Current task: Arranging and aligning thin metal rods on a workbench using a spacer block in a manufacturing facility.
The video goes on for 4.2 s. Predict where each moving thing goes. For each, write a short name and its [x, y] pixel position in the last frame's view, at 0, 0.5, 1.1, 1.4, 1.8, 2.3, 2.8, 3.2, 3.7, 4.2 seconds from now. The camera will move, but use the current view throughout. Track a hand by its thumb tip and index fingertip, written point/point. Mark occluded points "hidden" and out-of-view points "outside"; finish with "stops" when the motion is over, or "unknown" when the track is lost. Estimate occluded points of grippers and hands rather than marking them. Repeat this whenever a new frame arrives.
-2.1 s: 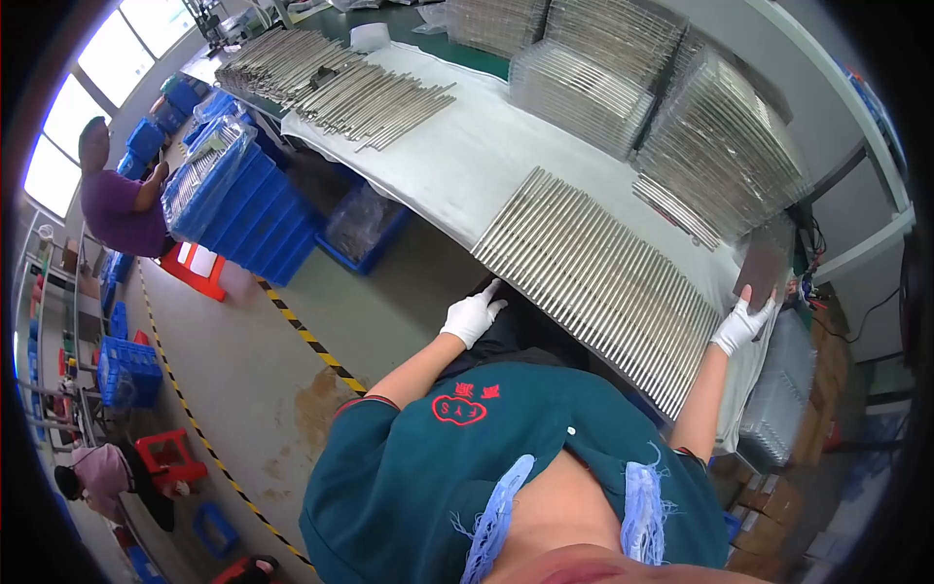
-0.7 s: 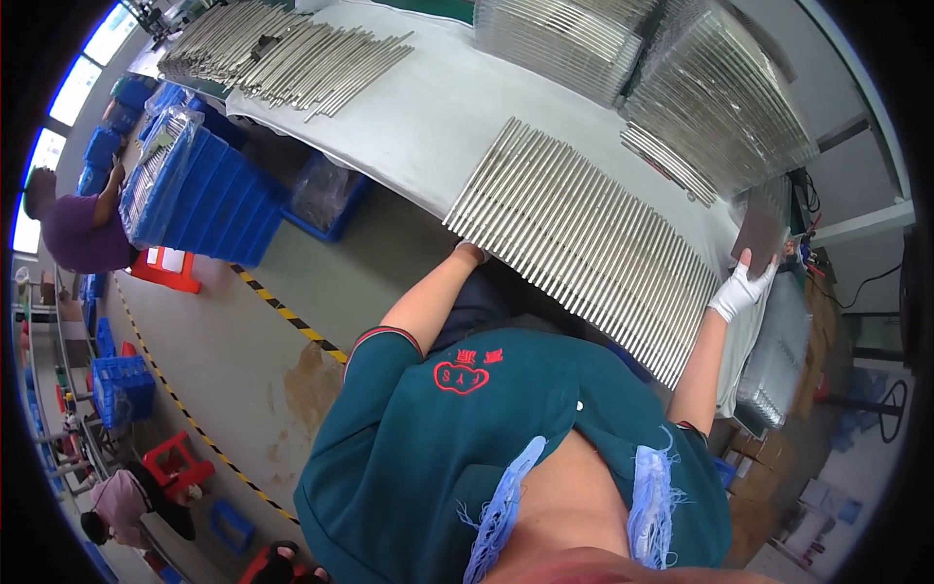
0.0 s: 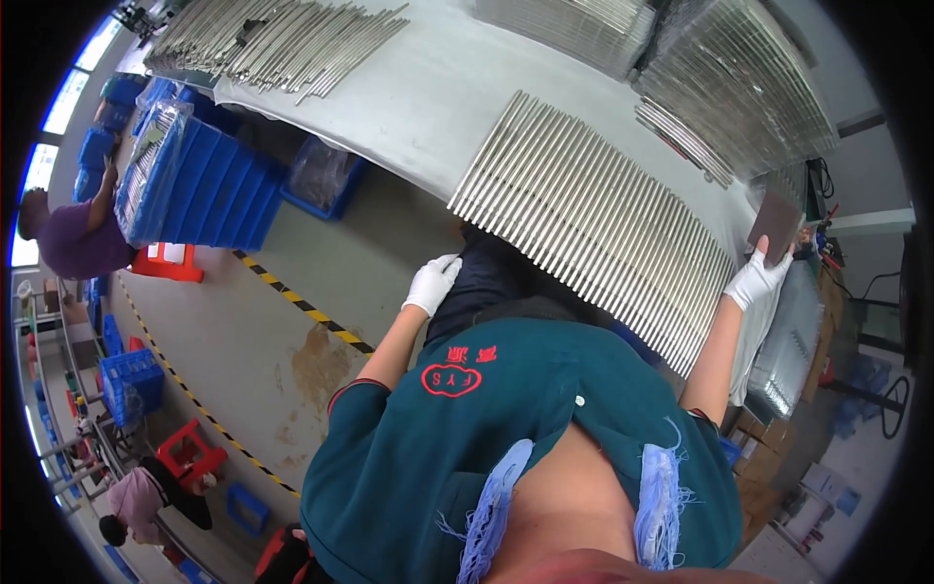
brown spacer block: [775, 226] [775, 228] [773, 229] [777, 226] [621, 161] [591, 177] [532, 137] [517, 148] [580, 155] [635, 173]
left hand: [459, 261]/[455, 256] [457, 244]/[450, 243] [453, 199]/[471, 169] [451, 194]/[475, 170] [454, 194]/[475, 171] stops
right hand: [764, 234]/[789, 242] [765, 235]/[789, 242] [764, 235]/[788, 242] [766, 232]/[791, 235] [629, 187]/[656, 147] [606, 215]/[615, 161] [555, 176]/[548, 122] [539, 173]/[517, 131] [599, 192]/[601, 137] [641, 212]/[677, 160]

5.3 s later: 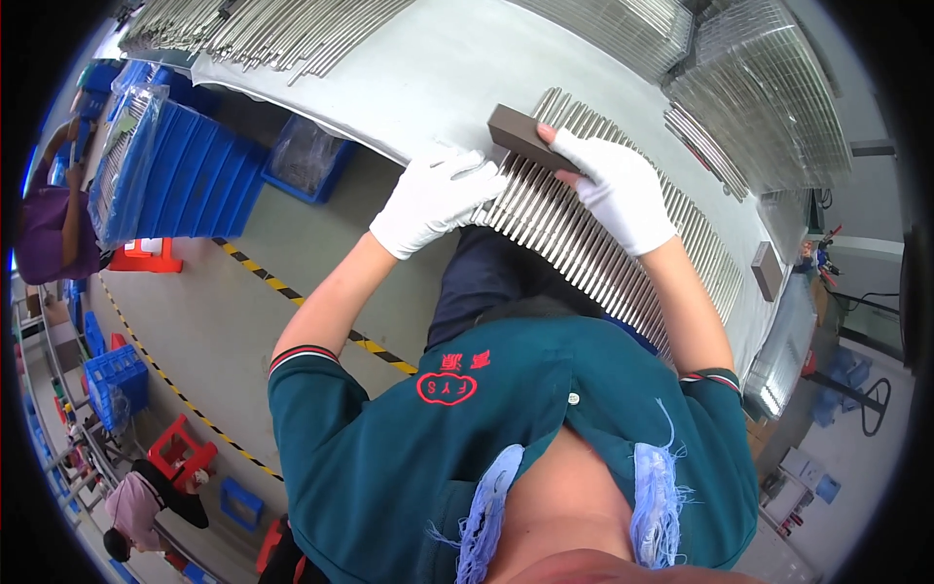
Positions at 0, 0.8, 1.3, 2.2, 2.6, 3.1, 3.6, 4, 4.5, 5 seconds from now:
brown spacer block: [534, 142] [664, 135] [631, 142] [598, 146] [648, 174] [620, 166] [602, 155] [625, 84] [631, 90] [631, 90]
left hand: [478, 206]/[501, 181] [486, 238]/[499, 178] [479, 222]/[500, 181] [485, 222]/[498, 181] [488, 235]/[504, 179] [487, 223]/[506, 188] [498, 242]/[508, 189] [490, 254]/[509, 180] [484, 252]/[484, 193] [507, 256]/[488, 229]
right hand: [565, 177]/[542, 134] [671, 166]/[689, 124] [642, 176]/[662, 128] [618, 181]/[619, 127] [656, 211]/[679, 164] [630, 206]/[643, 155] [623, 183]/[622, 134] [640, 116]/[642, 69] [728, 234]/[765, 202] [758, 285]/[789, 277]

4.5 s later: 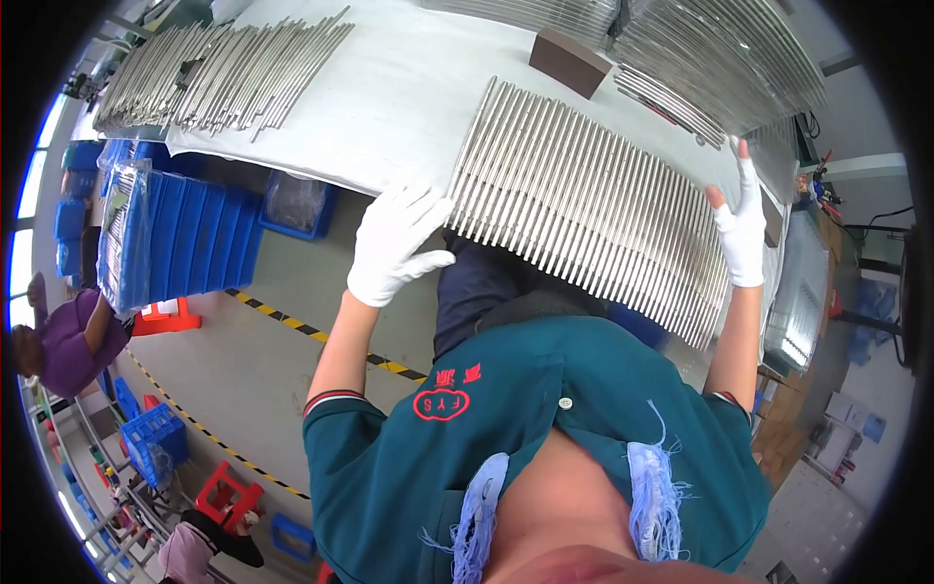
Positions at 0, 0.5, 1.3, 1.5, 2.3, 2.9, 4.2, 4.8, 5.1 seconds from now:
brown spacer block: [569, 63] [569, 63] [569, 63] [569, 63] [569, 63] [570, 62] [801, 197] [800, 201] [806, 216]
brown spacer block: [771, 219] [771, 219] [753, 204] [752, 203] [744, 177] [754, 183] stops
left hand: [457, 259]/[445, 202] [494, 257]/[471, 234] [478, 278]/[475, 256] [479, 278]/[477, 257] [478, 279]/[478, 257] [471, 301]/[468, 281] [373, 97]/[375, 91] [360, 96]/[363, 89] [349, 98]/[353, 89]
right hand: [707, 185]/[739, 142] [756, 233]/[788, 217] [747, 227]/[770, 189] [750, 229]/[765, 178] [742, 158]/[772, 128] [587, 75]/[596, 40] [789, 211]/[801, 214] [791, 221]/[796, 207] [798, 233]/[798, 213]

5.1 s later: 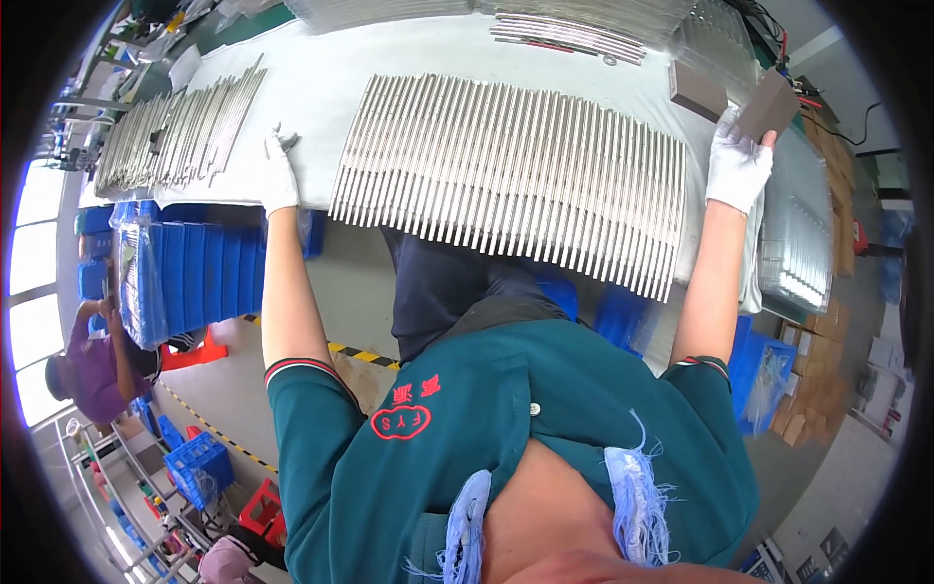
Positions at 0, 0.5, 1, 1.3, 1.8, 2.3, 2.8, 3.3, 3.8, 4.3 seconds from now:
row of thin metal rods: [514, 174] [514, 174] [514, 174] [514, 174] [514, 174] [508, 171] [511, 172] [484, 164] [489, 164] [492, 166]
left hand: [269, 136]/[277, 126] [230, 153]/[243, 141] [228, 158]/[245, 142] [218, 171]/[244, 145] [231, 161]/[255, 141] [419, 84]/[425, 76] [433, 82]/[437, 73] [372, 174]/[362, 131] [405, 254]/[395, 170] [437, 261]/[428, 169]
right hand: [769, 136]/[763, 112] [760, 133]/[750, 111] [770, 138]/[772, 136] [768, 136]/[769, 133] [765, 135]/[766, 134] [763, 132]/[758, 135] stops

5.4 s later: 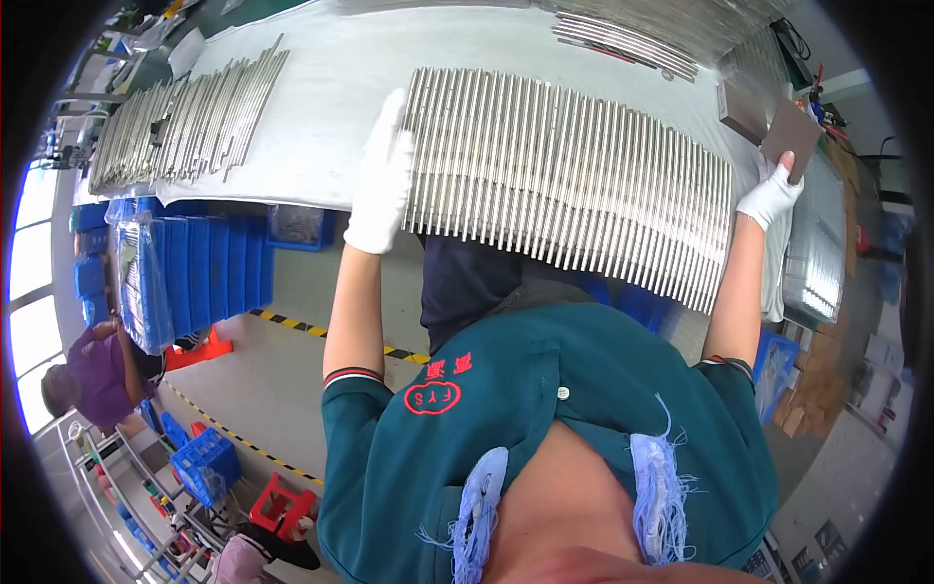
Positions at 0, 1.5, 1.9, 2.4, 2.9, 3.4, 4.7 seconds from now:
left hand: [438, 146]/[421, 97] [268, 149]/[298, 112] [270, 148]/[298, 111] [266, 150]/[293, 115] stops

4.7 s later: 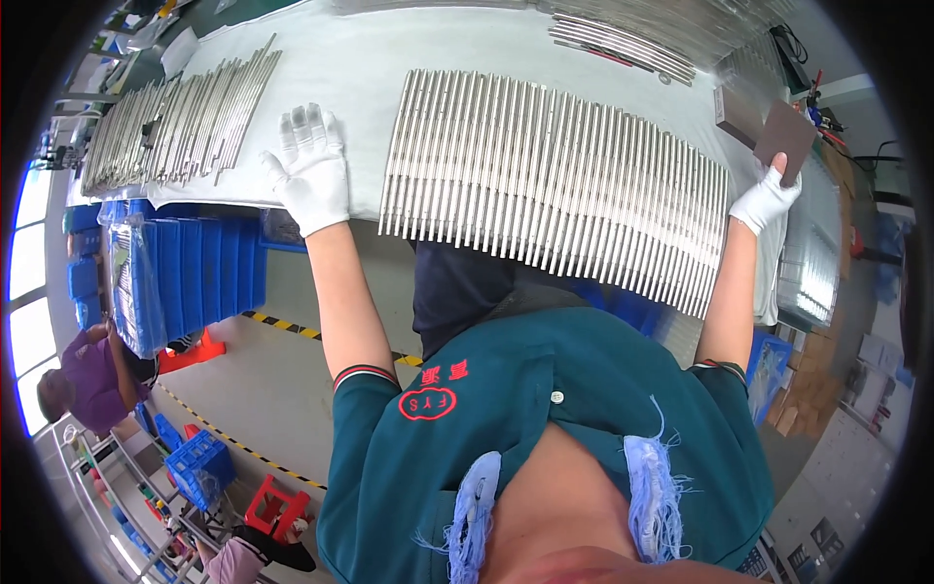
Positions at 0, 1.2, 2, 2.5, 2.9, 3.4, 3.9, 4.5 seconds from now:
left hand: [259, 156]/[283, 118] [263, 152]/[286, 117] [307, 134]/[293, 111] [294, 139]/[288, 113] [286, 136]/[290, 110] [266, 144]/[286, 110] [258, 153]/[283, 114] [277, 142]/[292, 114]

